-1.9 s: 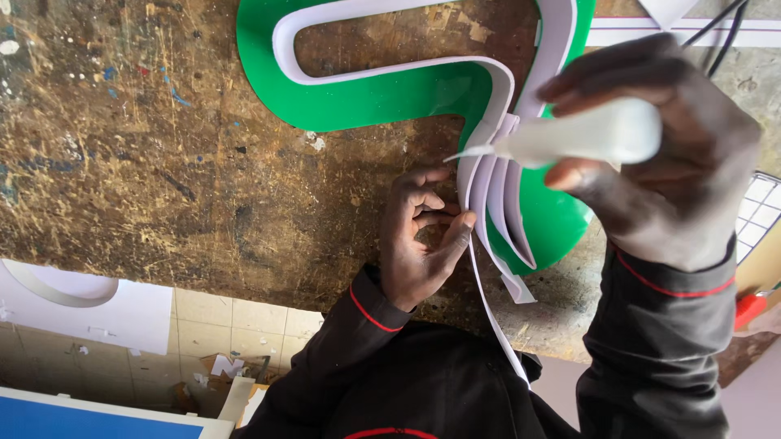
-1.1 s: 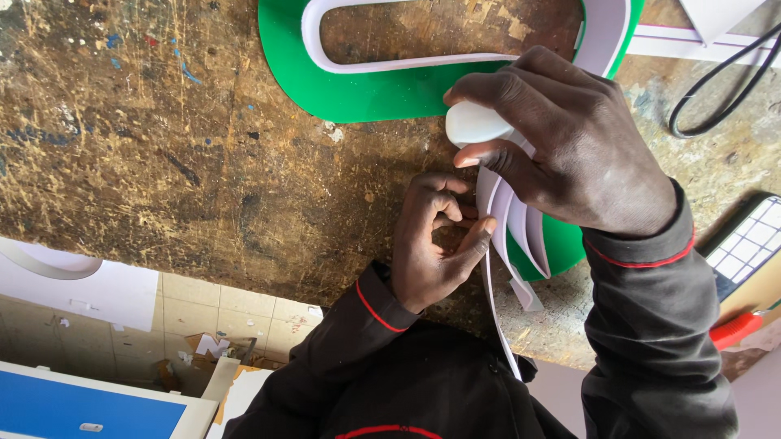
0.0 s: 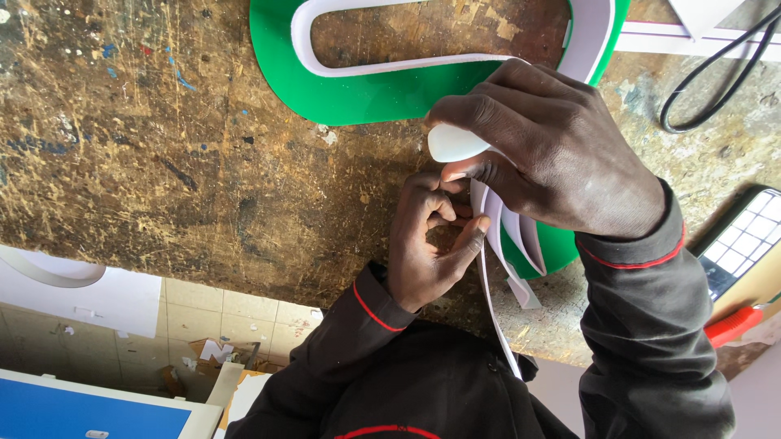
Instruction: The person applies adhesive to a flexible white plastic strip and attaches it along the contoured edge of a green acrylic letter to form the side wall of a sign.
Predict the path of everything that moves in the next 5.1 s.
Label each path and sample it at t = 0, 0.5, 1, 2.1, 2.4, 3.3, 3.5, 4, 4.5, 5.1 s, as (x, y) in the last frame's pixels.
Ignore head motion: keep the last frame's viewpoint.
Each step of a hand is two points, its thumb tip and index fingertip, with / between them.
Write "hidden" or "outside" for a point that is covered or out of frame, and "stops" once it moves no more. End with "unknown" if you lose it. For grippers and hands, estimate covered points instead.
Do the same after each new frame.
small white glue bottle: (455, 141) (452, 146) (775, 152) (742, 163) stops
green acrylic letter: (445, 83) (444, 82) (525, 109) (520, 141) (508, 144) (535, 159) (549, 176) (672, 150) outside hidden
long flexible white plastic strip: (478, 226) (479, 224) (489, 225) (484, 227) (477, 222) (477, 216) (489, 239) (544, 218) (494, 41) (239, 19)
left hand: (485, 225)/(452, 221) (484, 225)/(452, 223) (490, 227)/(463, 220) (484, 221)/(452, 208) (481, 217)/(453, 206) (481, 211)/(461, 187) (499, 237)/(477, 200) (564, 226)/(518, 148) outside unknown
right hand: (489, 146)/(439, 114) (491, 146)/(438, 118) (758, 173)/outside (653, 241)/(654, 232) (510, 255)/(530, 216) (523, 306)/(528, 297) (536, 328)/(541, 318) (583, 319)/(590, 311) (489, 154)/(627, 30) unknown

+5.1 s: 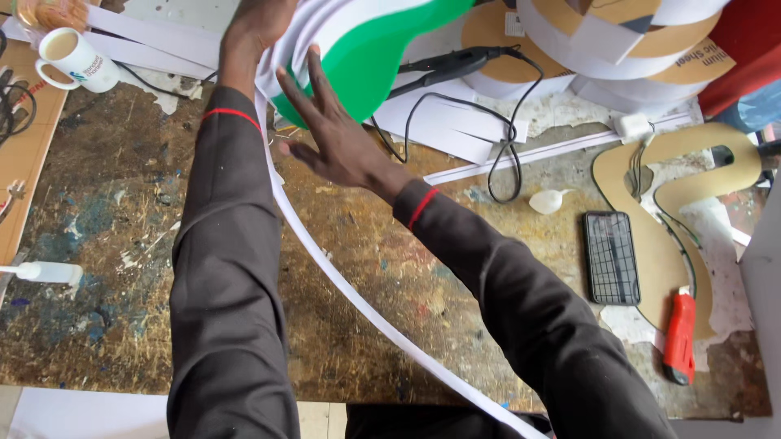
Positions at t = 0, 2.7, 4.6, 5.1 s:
green acrylic letter: (354, 55) (447, 225) (412, 227) (386, 256)
long flexible white plastic strip: (278, 195) (400, 188) (366, 200) (299, 158)
left hand: (323, 5)/(314, 12) (406, 180)/(417, 180) (357, 168)/(352, 154) (373, 326)/(372, 320)
right hand: (276, 143)/(281, 70) outside/(489, 424) unknown

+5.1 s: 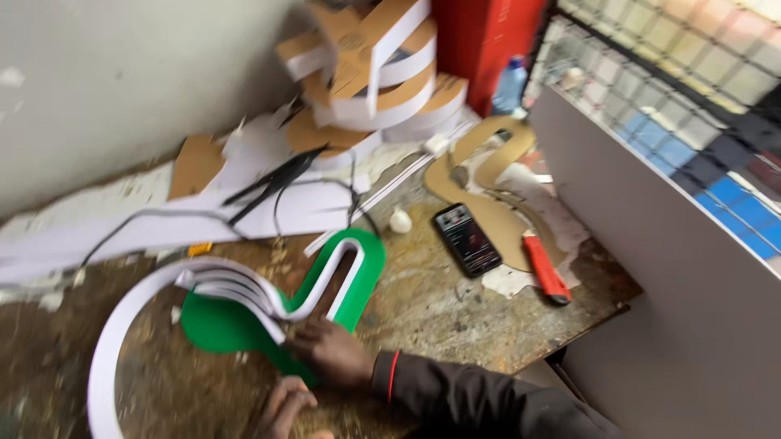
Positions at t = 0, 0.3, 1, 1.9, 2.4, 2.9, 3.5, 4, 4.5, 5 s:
green acrylic letter: (283, 320) (290, 304) (291, 310) (355, 293) (347, 282) (344, 282) (346, 281) (347, 290) stops
long flexible white plastic strip: (165, 271) (105, 343) (98, 300) (237, 274) (232, 264) (231, 270) (234, 269) (234, 274) (232, 289) (229, 287)
left hand: (304, 391)/(304, 387) (177, 387)/(129, 379) (125, 316)/(98, 295) (311, 297)/(306, 300) (311, 291)/(304, 298) (308, 289)/(302, 298) (313, 293)/(304, 300) (314, 293)/(303, 301) (314, 302)/(306, 309) (312, 301)/(304, 311)
right hand: (298, 358)/(291, 342) (298, 340)/(290, 333) (314, 342)/(304, 338) (363, 308)/(354, 303) (341, 304)/(341, 300) (341, 303)/(339, 300) (340, 301)/(338, 299) (358, 290)/(354, 282) (369, 269)/(364, 250) (371, 266)/(365, 246)

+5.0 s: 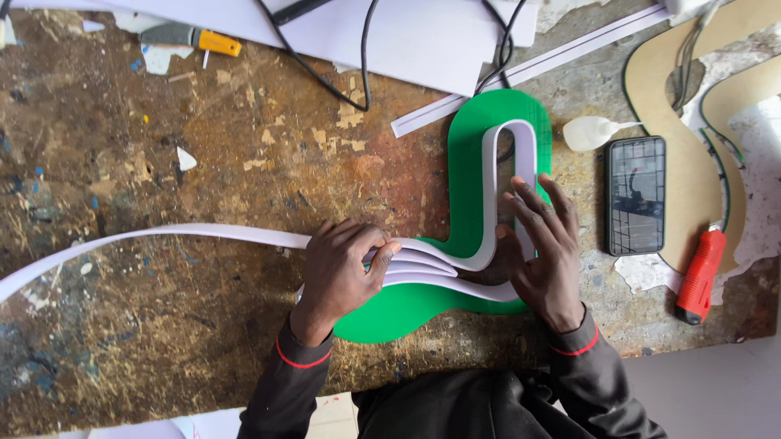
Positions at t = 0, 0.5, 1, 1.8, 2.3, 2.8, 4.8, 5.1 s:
green acrylic letter: (458, 248) (452, 261) (464, 215) (443, 272) (466, 294) (490, 275) (512, 218) (513, 218)
long flexible white plastic strip: (297, 241) (288, 242) (282, 236) (289, 253) (289, 259) (332, 268) (355, 275) (338, 292)
black corded hair straightener: (299, 9) (299, 9) outside (423, 54) hidden (715, 252) (578, 293) (565, 277)
left hand: (397, 244)/(383, 253) (400, 240)/(378, 254) (397, 229)/(378, 240) (395, 242)/(381, 252) (401, 253)/(387, 259) (440, 249)/(418, 261) (436, 252)/(442, 253) (452, 265)/(442, 271)
right hand: (499, 226)/(504, 195) (421, 160)/(403, 126) outside (508, 78)/(508, 78) unknown

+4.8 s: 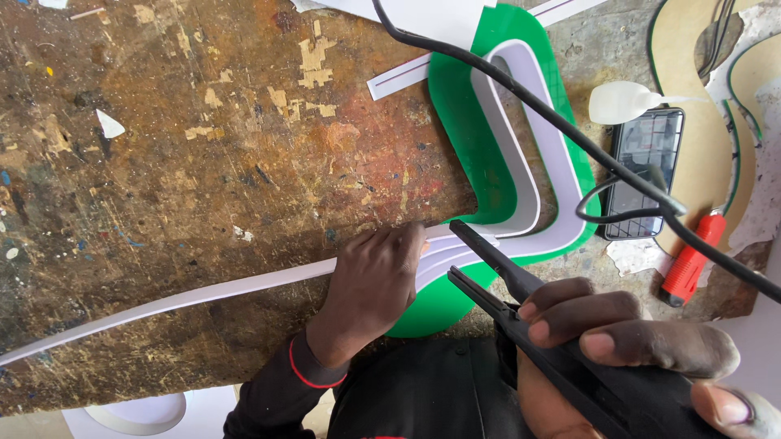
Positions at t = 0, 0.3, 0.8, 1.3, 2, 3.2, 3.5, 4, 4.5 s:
green acrylic letter: (494, 207) (496, 208) (485, 202) (491, 205) (485, 211) (469, 207) (469, 203) (471, 200) (470, 188)
long flexible white plastic strip: (320, 268) (301, 290) (415, 255) (420, 263) (427, 267) (419, 263) (421, 261) (422, 261) (423, 247)
black corded hair straightener: (561, 341) (551, 332) (521, 305) (528, 326) (552, 353) (458, 363) (457, 357) (451, 352) (477, 355)
left hand: (410, 244)/(417, 243) (426, 259)/(416, 264) (422, 266)/(424, 251) (428, 279)/(427, 232) (432, 285)/(427, 230) (423, 279)/(425, 226) (427, 279)/(425, 226) (431, 277)/(432, 230) (431, 261)/(428, 216)
right hand: outside (693, 394)/(629, 368) (585, 355)/(572, 341) (646, 396)/(616, 377) outside outside/(511, 366) outside/(495, 356) (500, 436)/(491, 348) outside/(483, 325)

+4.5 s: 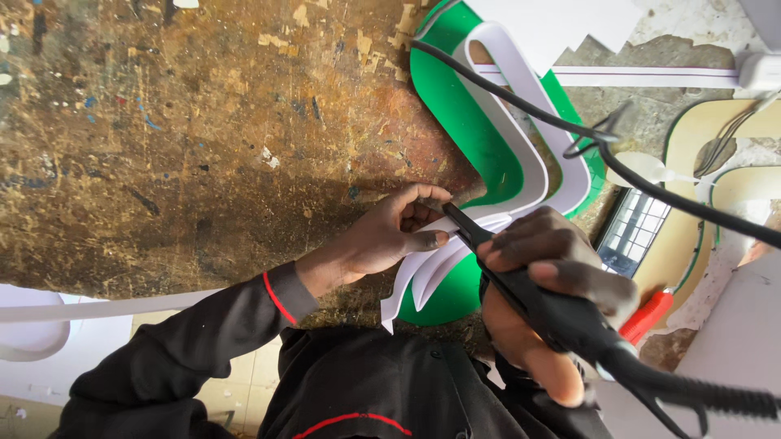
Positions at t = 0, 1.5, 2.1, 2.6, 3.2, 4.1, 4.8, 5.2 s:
green acrylic letter: (503, 189) (512, 166) (485, 187) (468, 190) (472, 196) (468, 183) (463, 191) (463, 189)
long flexible white plastic strip: (439, 228) (443, 220) (433, 209) (326, 207) (321, 198) (316, 226) (325, 243) (316, 248)
black corded hair straightener: (537, 299) (529, 288) (720, 166) outside hidden hidden hidden hidden
left hand: (445, 242)/(451, 202) (448, 232)/(448, 187) (398, 232)/(421, 210) (406, 230)/(426, 217) (388, 223)/(413, 223) (429, 227)/(414, 216) (421, 199)/(428, 208) (427, 208)/(424, 214)
right hand: (570, 392)/(550, 274) (526, 361)/(499, 252) outside outside (479, 221)/(478, 186) (486, 262)/(476, 233) (471, 239)/(482, 225) (470, 229)/(478, 225)

